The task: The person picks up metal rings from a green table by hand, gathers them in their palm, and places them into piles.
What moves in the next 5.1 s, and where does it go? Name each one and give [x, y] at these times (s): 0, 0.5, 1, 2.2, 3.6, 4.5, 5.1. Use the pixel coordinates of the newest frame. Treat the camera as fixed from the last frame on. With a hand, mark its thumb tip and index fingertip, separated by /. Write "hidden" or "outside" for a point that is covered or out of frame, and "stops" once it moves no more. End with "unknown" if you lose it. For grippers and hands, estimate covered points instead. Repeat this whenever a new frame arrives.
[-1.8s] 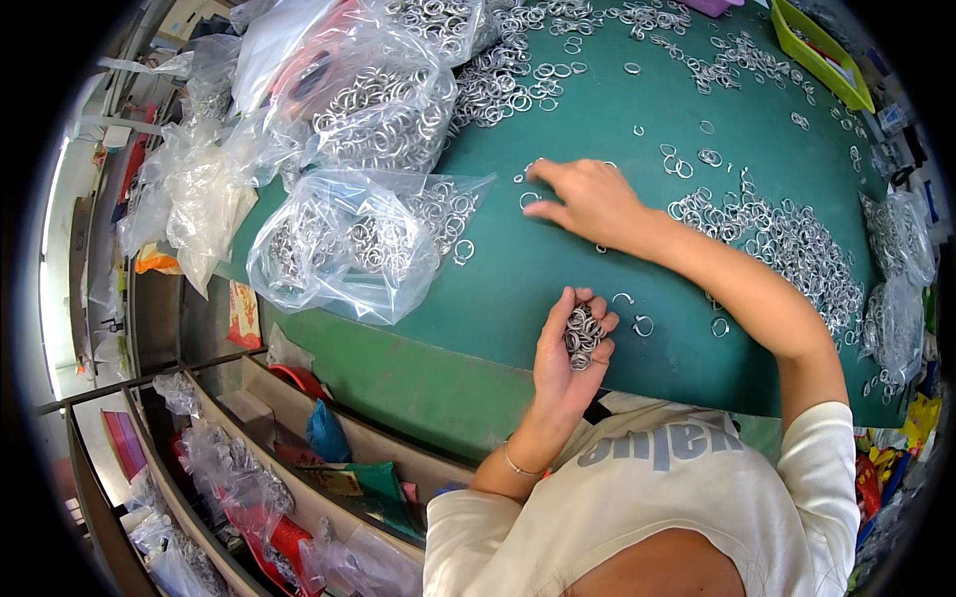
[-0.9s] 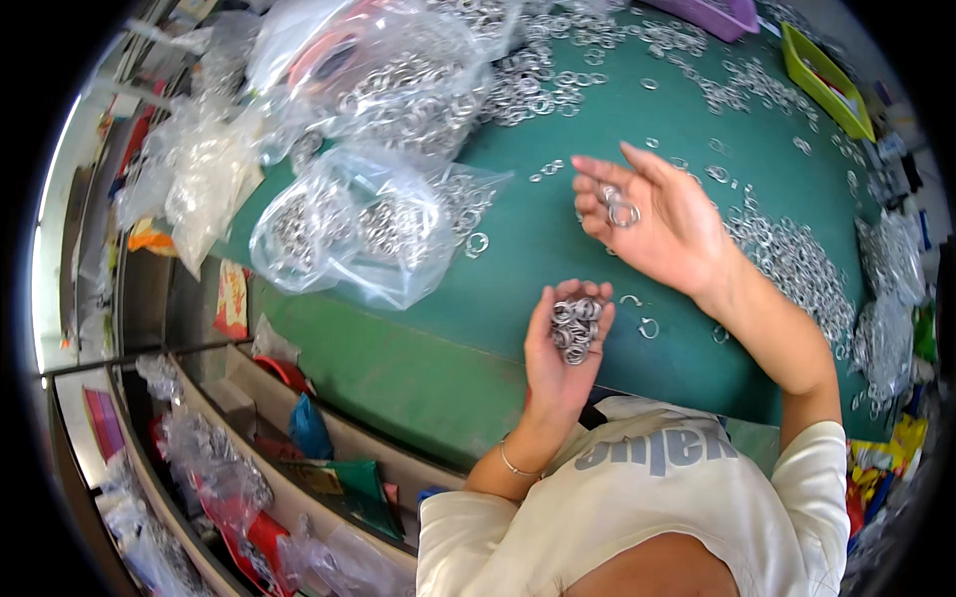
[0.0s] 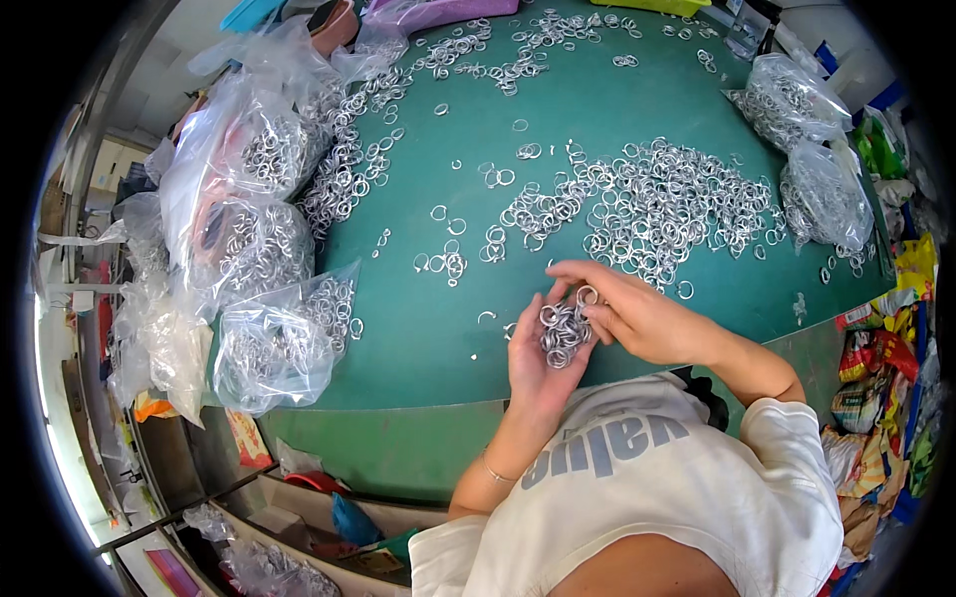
handful of metal rings: [563, 331] [545, 341] [553, 332] [337, 398] hidden hidden hidden
clump of metal rings: hidden hidden hidden hidden hidden [631, 222] [612, 217]
left hand: [536, 299]/[563, 278] [531, 300]/[540, 298] [525, 296]/[545, 284] [303, 379]/[311, 374] [539, 292]/[537, 260] [517, 208]/[533, 187] [536, 238]/[528, 188]
right hand: [590, 315]/[556, 277] [792, 190]/[786, 165] [815, 184]/[810, 174] [703, 204]/[695, 195] [791, 93]/[800, 85] [645, 204]/[647, 199] [615, 250]/[601, 198]

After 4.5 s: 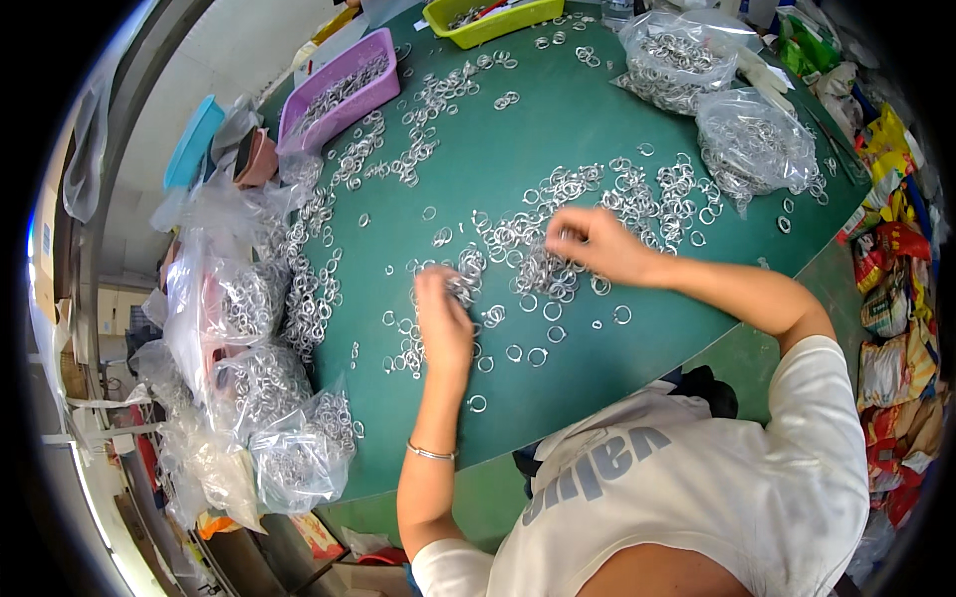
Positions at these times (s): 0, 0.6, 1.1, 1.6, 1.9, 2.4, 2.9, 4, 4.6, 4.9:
clump of metal rings: [547, 272] [532, 271] [593, 159] hidden hidden hidden hidden hidden hidden hidden
clump of metal rings: hidden [453, 298] [375, 288] hidden hidden hidden hidden hidden hidden hidden
left hand: [447, 296]/[452, 273] [475, 313]/[450, 273] [371, 269]/[361, 257] [470, 272]/[450, 249] [379, 265]/[364, 266] [486, 372]/[471, 341] [515, 359]/[535, 342] [449, 376]/[413, 351] [434, 393]/[423, 368] [473, 390]/[497, 376]
right hand: [554, 250]/[556, 242] [548, 298]/[514, 259] [567, 127]/[570, 138] [520, 249]/[493, 223] [571, 148]/[568, 144] [573, 339]/[557, 319] [545, 360]/[529, 345] [533, 313]/[519, 304] [498, 299]/[492, 293] [502, 389]/[483, 382]

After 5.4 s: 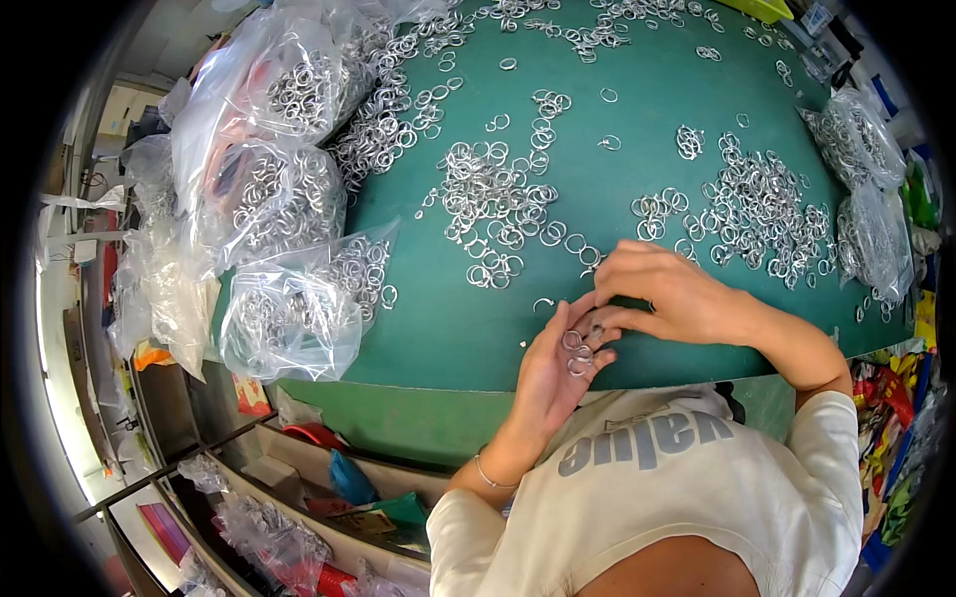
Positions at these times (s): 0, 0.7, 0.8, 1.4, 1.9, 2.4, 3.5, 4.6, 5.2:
handful of metal rings: [578, 352] [574, 366] [578, 362] [582, 354] [576, 348] [565, 344] [566, 374] [577, 367] [567, 365]
clump of metal rings: hidden hidden hidden hidden hidden hidden hidden [605, 151] [526, 221]
left hand: [568, 294]/[600, 289] [585, 335]/[600, 316] [590, 330]/[605, 311] [569, 317]/[605, 312] [565, 323]/[583, 283] [565, 318]/[577, 281] [571, 337]/[586, 319] [584, 332]/[596, 316] [575, 328]/[588, 315]
right hand: [613, 303]/[618, 287] [617, 242]/[619, 231] [599, 254]/[602, 245] [562, 238]/[566, 224] [534, 230]/[535, 214] [580, 289]/[561, 270] [549, 242]/[534, 220] [606, 127]/[594, 115] [538, 213]/[526, 198]

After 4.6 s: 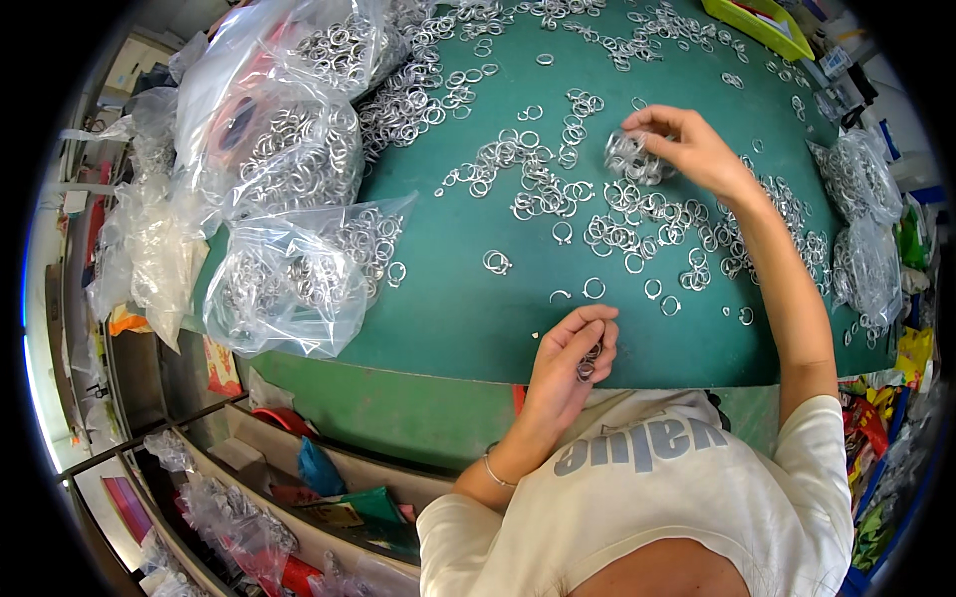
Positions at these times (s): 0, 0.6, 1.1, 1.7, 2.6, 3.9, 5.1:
handful of metal rings: [589, 361] [579, 359] [577, 359] [578, 355] [577, 354] [593, 371] [636, 361]
clump of metal rings: [633, 157] [551, 212] [653, 163] hidden hidden hidden hidden
left hand: [598, 327]/[611, 313] [589, 323]/[603, 311] [586, 322]/[600, 310] [586, 316]/[600, 306] [587, 318]/[602, 303] [600, 338]/[612, 326] [643, 326]/[659, 316]
right hand: [638, 133]/[627, 121] [564, 206]/[554, 190] [634, 156]/[630, 151] [571, 227]/[568, 215] [527, 232]/[514, 210] [692, 142]/[680, 145] [702, 246]/[702, 228]

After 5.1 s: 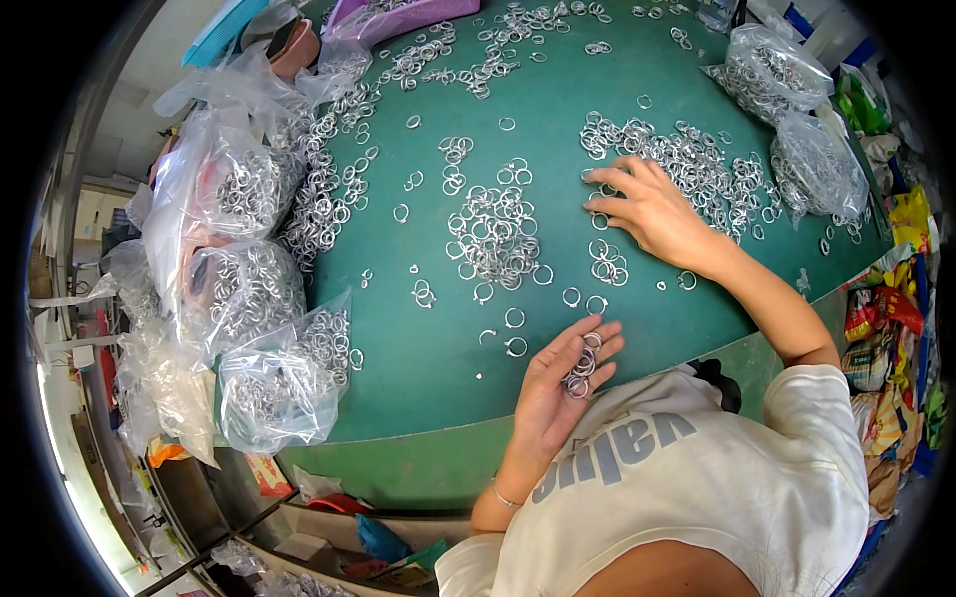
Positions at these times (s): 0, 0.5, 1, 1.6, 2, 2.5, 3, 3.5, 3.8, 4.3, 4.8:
handful of metal rings: [580, 369] [552, 381] [560, 370] [556, 383] [555, 387] [555, 384] [555, 376] [555, 369] [554, 366] [552, 362] [542, 360]
tangle of metal rings: hidden hidden [507, 243] [509, 249] [590, 171] hidden hidden hidden hidden hidden hidden
small cluster of linked metal rings: [454, 151] [454, 151] [454, 151] [454, 151] [454, 151] [454, 151] [454, 151] [454, 151] [454, 151] [454, 151] [502, 150]
left hand: [570, 336]/[594, 317] [528, 338]/[562, 318] [550, 333]/[571, 348] [546, 334]/[542, 387] stops
right hand: [613, 232]/[605, 215] [611, 237]/[609, 222] [558, 290]/[556, 276] [534, 261]/[526, 246] [581, 124]/[561, 136] [533, 276]/[507, 243] [555, 181]/[561, 172] [562, 111]/[542, 117] [559, 169]/[562, 152] [479, 138]/[479, 131] [518, 130]/[523, 140]

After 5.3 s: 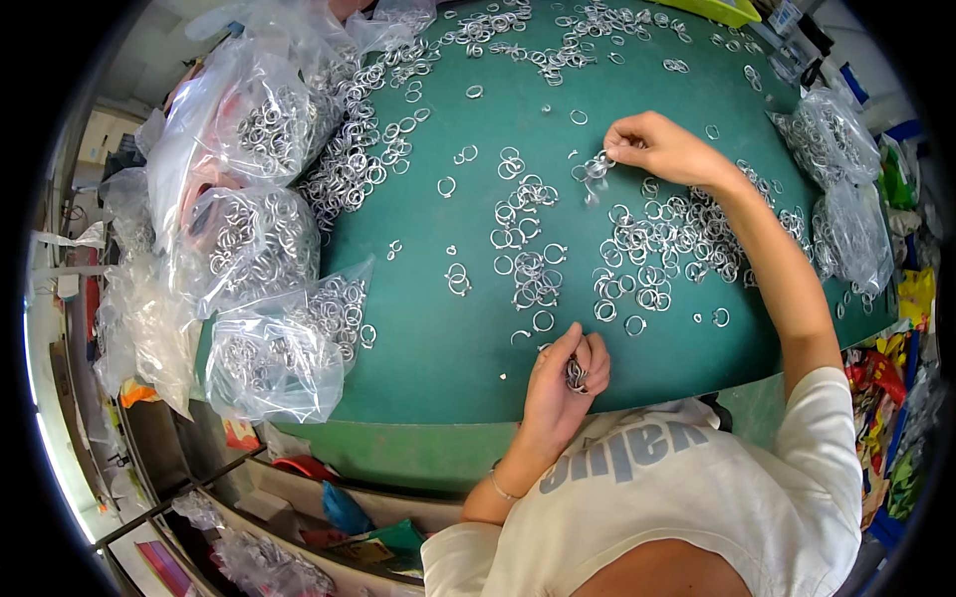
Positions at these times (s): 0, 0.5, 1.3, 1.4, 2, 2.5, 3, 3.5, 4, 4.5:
handful of metal rings: [575, 375] [576, 382] [576, 379] [578, 378] [636, 348] [694, 321] [723, 306] [712, 313] [699, 324] [723, 329]
small cluster of linked metal rings: [593, 175] [612, 165] hidden hidden hidden hidden hidden hidden hidden hidden
small bunch of metal rings: hidden hidden hidden hidden hidden hidden [745, 168] [777, 228] hidden hidden
left hand: [575, 327]/[577, 369] [574, 330]/[574, 373] [575, 328]/[571, 372] [578, 327]/[576, 368] [645, 313]/[651, 297] [707, 292]/[712, 277] [740, 280]/[741, 271] [727, 286]/[731, 274] [710, 273]/[734, 278] [740, 291]/[744, 293]
right hand: [593, 149]/[599, 151] [620, 165]/[623, 176] [605, 200]/[610, 196] [667, 200]/[669, 194] [669, 292]/[666, 260] [776, 178]/[769, 187] [733, 164]/[733, 159] [784, 203]/[772, 212] [733, 331]/[736, 324] [791, 265]/[796, 254]

